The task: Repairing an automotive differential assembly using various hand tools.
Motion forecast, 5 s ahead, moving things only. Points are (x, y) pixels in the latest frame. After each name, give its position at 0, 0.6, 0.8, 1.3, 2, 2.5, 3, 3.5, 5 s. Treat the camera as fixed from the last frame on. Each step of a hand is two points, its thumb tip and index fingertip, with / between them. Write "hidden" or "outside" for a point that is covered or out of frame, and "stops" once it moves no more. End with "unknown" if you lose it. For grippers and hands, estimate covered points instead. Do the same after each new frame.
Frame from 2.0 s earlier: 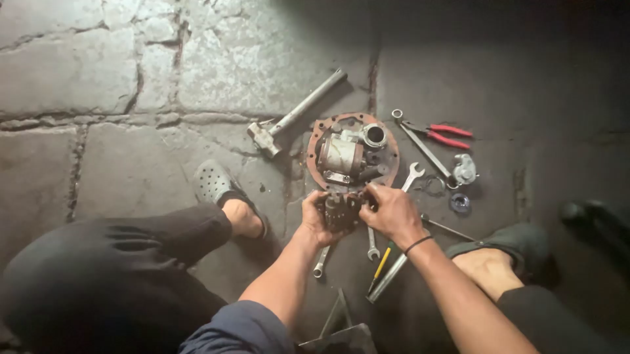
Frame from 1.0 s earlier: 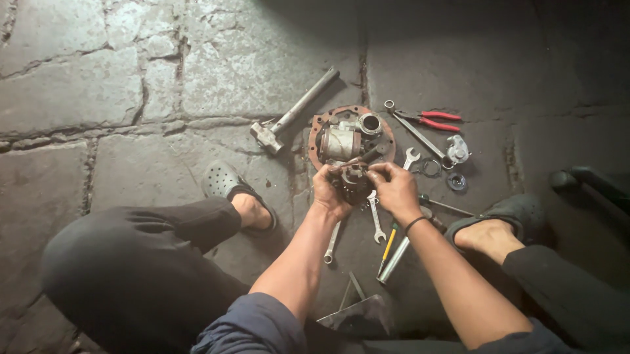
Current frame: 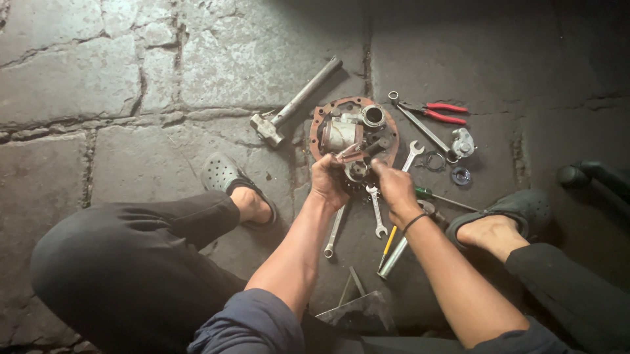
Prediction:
small rusty gear assembly: (355, 168) (354, 169) (352, 167) (352, 169) (351, 170) (351, 170) (349, 169) (349, 169) (459, 172)
left hand: (338, 159)/(360, 148) (337, 158)/(361, 148) (336, 159)/(361, 150) (335, 160)/(360, 150) (333, 160)/(361, 146) (331, 160)/(359, 145) (330, 160)/(360, 145) (331, 160)/(360, 149) (359, 191)/(364, 203)
right hand: (375, 165)/(369, 173) (375, 162)/(370, 167) (369, 164)/(364, 172) (373, 161)/(367, 167) (372, 161)/(367, 164) (371, 160)/(366, 163) (370, 163)/(367, 168) (370, 163)/(366, 165) (450, 185)/(468, 175)

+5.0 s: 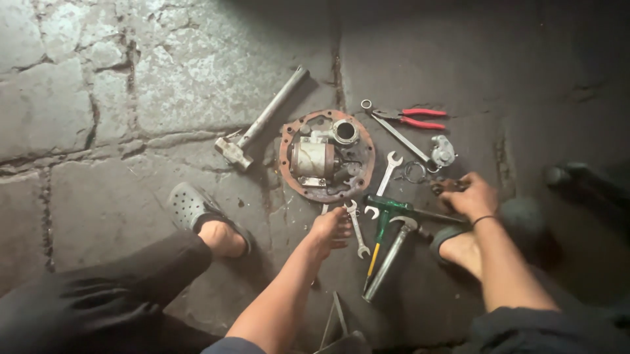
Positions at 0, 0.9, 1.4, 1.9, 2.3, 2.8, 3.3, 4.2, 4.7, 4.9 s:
small rusty gear assembly: (449, 188) (462, 211) (444, 198) (478, 213) stops
left hand: (344, 209)/(351, 219) (324, 208)/(326, 215) (320, 214)/(323, 221) (320, 215)/(321, 222) (320, 221)/(319, 228) (317, 189)/(302, 184) (319, 190)/(303, 193) (299, 188)/(311, 190) (300, 189)/(314, 196) (301, 189)/(315, 196)
right hand: (441, 196)/(460, 183) (471, 212)/(466, 187) (445, 196)/(440, 185) (421, 208)/(417, 195) (365, 155)/(360, 162) (350, 176)/(360, 169) (349, 175)/(361, 168) (303, 186)/(317, 182) (309, 184)/(320, 187) (307, 184)/(324, 185)

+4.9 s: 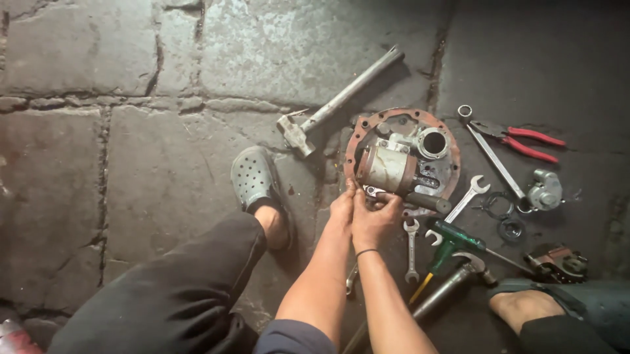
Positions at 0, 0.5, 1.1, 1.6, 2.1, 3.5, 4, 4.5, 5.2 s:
right hand: (361, 191)/(380, 196) (356, 189)/(375, 196) (356, 189)/(370, 194) stops

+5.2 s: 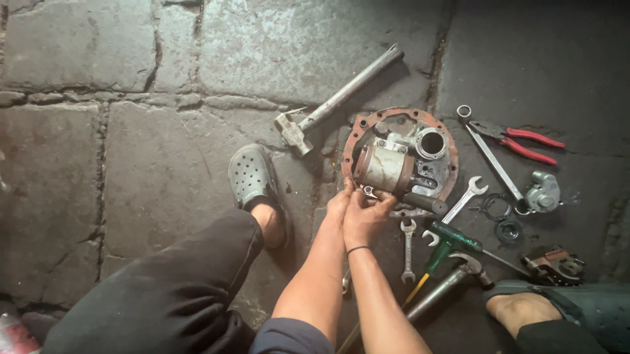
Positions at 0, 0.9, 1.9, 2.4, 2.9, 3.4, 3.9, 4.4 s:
left hand: (349, 179)/(362, 190) (348, 179)/(362, 190) (348, 178)/(364, 191) (348, 178)/(365, 190) (347, 177)/(360, 188) (345, 170)/(369, 191) (344, 172)/(364, 181) (340, 170)/(355, 176)
right hand: (361, 188)/(373, 192) (357, 186)/(373, 195) (359, 187)/(375, 193) (359, 186)/(372, 194) (365, 188)/(377, 191) (379, 195)/(381, 199) (367, 196)/(371, 202) (403, 192)/(415, 186)

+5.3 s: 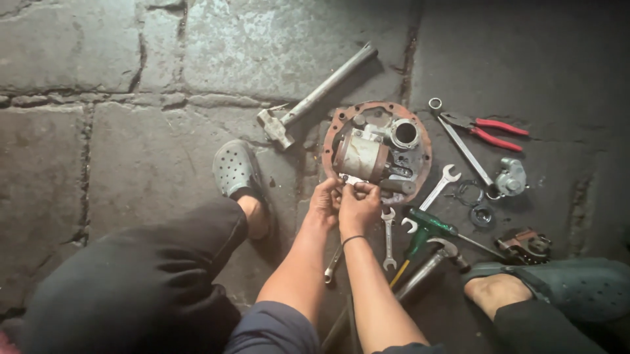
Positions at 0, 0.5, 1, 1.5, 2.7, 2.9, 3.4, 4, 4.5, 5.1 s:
round differential housing with rusty flange: (377, 152) (377, 152) (377, 152) (377, 152) (377, 152) (377, 152) (377, 152) (393, 131) (393, 134) (382, 128)
left hand: (341, 179)/(346, 182) (341, 183)/(343, 179) (343, 187)/(345, 180) (344, 161)/(348, 166) (341, 179)/(335, 179) (344, 180)/(341, 186) (373, 146)/(342, 141) (439, 151)/(376, 123) (420, 168)/(408, 132) (353, 96)/(372, 77)
right hand: (348, 185)/(356, 188) (344, 185)/(351, 187) (357, 184)/(356, 186) (434, 191)/(432, 191) (402, 214)/(398, 205) (404, 208)/(405, 199) (357, 207)/(364, 211) (366, 219)/(378, 210) (373, 229)/(379, 217) (379, 233)/(385, 217)

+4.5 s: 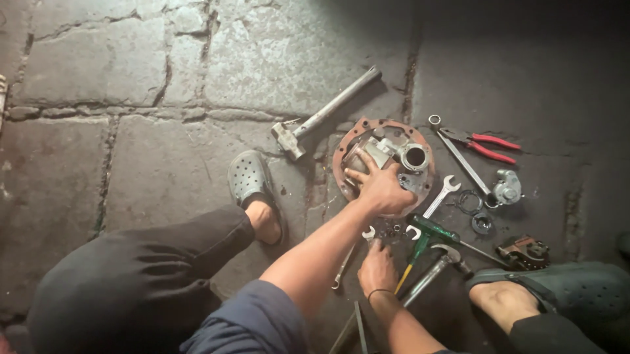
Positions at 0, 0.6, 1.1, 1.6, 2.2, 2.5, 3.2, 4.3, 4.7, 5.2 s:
round differential housing with rusty flange: (384, 167) (374, 161) (374, 163) (369, 170) (365, 173) (364, 172) (368, 169) (367, 168) (368, 169) (361, 163)
short open-end wrench: (371, 239) (371, 239) (371, 239) (384, 257) (373, 256) (385, 206) (382, 184) (397, 192) (414, 170) (420, 137)
left hand: (411, 198)/(400, 166) (350, 133)/(366, 117) (362, 140)/(355, 118) (353, 140)/(346, 133) (342, 138)/(338, 137) (339, 146)/(336, 146) (337, 147)/(337, 148) (333, 154)/(331, 156) (334, 155)/(333, 154) (375, 170)/(366, 119)
right hand: (370, 258)/(376, 246) (376, 262)/(381, 246) (382, 261)/(393, 248) (381, 265)/(394, 255) (375, 261)/(377, 256) (379, 213)/(382, 207) (384, 192)/(388, 198) (376, 200)/(378, 210) (398, 184)/(401, 179) (402, 170)/(404, 170)

